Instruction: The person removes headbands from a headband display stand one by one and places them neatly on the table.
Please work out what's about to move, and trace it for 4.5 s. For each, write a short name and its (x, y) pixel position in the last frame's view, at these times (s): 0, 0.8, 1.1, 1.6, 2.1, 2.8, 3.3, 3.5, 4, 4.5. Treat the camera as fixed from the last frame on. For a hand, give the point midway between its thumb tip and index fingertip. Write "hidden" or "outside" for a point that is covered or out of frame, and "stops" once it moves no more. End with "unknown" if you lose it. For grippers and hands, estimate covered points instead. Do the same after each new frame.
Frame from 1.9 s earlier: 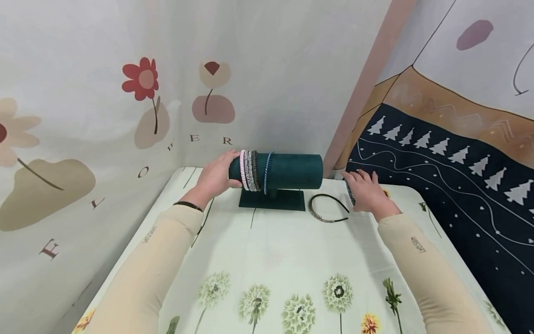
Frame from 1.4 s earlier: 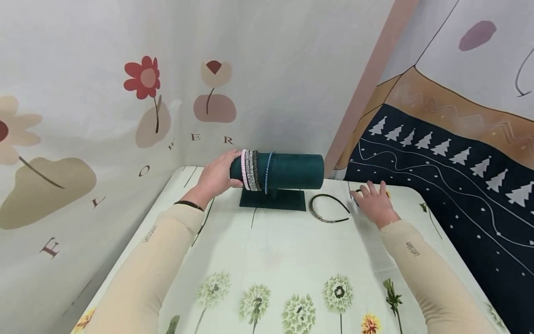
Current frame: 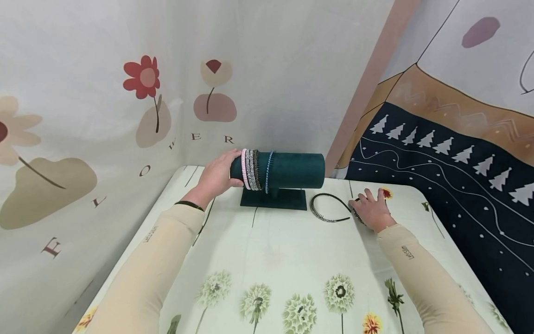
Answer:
black toothed headband: (358, 212) (358, 213) (358, 214) (364, 215) (371, 214) stops
right hand: (354, 209) (353, 211) (353, 211) (358, 214) (366, 187) (363, 171) (361, 155) (357, 149) (323, 144) (284, 155)

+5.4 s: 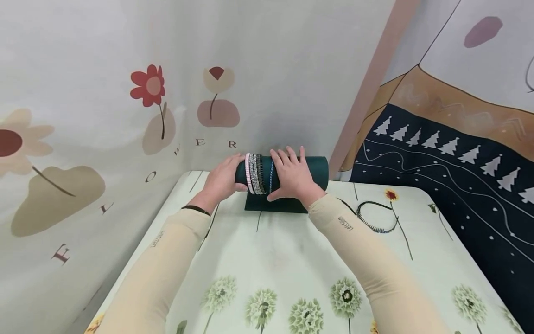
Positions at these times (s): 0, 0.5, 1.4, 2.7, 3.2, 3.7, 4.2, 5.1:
blue headband: (271, 175) (276, 175) (286, 174) (304, 173) (291, 174) (286, 175) (282, 175) (274, 175)

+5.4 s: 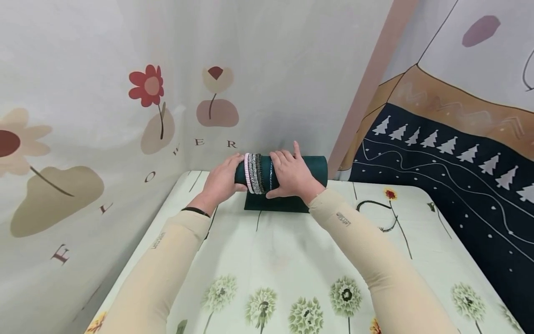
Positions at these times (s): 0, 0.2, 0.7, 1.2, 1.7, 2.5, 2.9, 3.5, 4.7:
blue headband: (271, 174) (273, 174) (297, 172) (318, 169) (343, 169) (404, 199) (412, 210) (408, 220) (408, 218)
right hand: (261, 174) (264, 173) (286, 171) (307, 169) (335, 171) (398, 200) (409, 213) (406, 226) (400, 213)

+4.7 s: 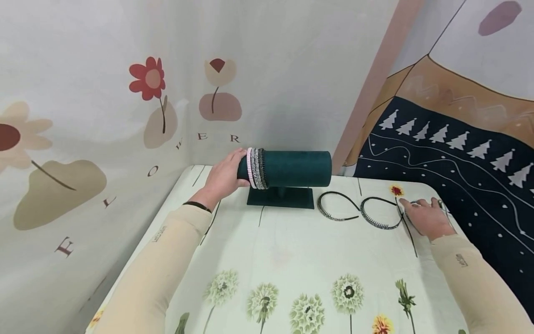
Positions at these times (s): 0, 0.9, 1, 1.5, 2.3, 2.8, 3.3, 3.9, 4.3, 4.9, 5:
right hand: (407, 211) (410, 208) (411, 206) (415, 187) (404, 161) (393, 142) (368, 134) (319, 142) (279, 155) (253, 171) (253, 171)

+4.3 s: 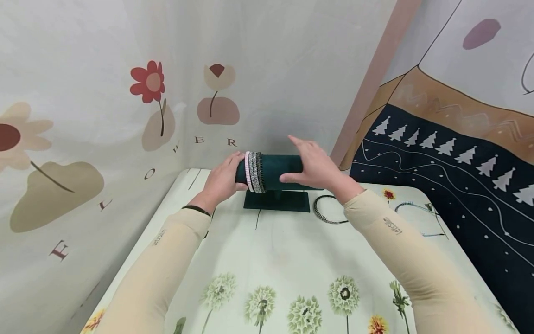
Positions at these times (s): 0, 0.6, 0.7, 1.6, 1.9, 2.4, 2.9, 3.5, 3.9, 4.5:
dark brown toothed headband: (259, 173) (259, 172) (260, 173) (260, 173) (267, 171) (267, 171) (266, 171) (275, 171) (284, 168) (303, 167)
right hand: (277, 158) (251, 174) (252, 174) (252, 171) (257, 170) (257, 168) (256, 170) (264, 168) (272, 165) (291, 164)

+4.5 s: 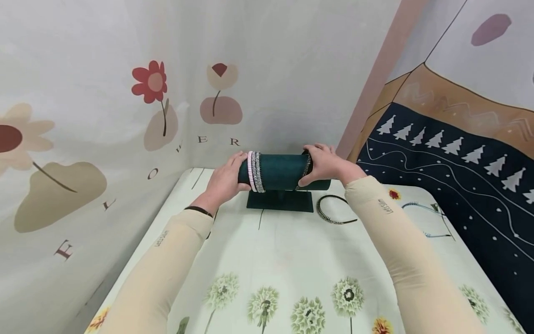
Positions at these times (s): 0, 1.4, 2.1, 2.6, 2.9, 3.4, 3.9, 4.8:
dark brown toothed headband: (306, 167) (331, 168) (348, 175) (359, 180) (360, 176) (363, 178) (356, 194) (353, 224)
right hand: (294, 164) (317, 165) (340, 172) (359, 176) (366, 173) (368, 178) (355, 192) (344, 222)

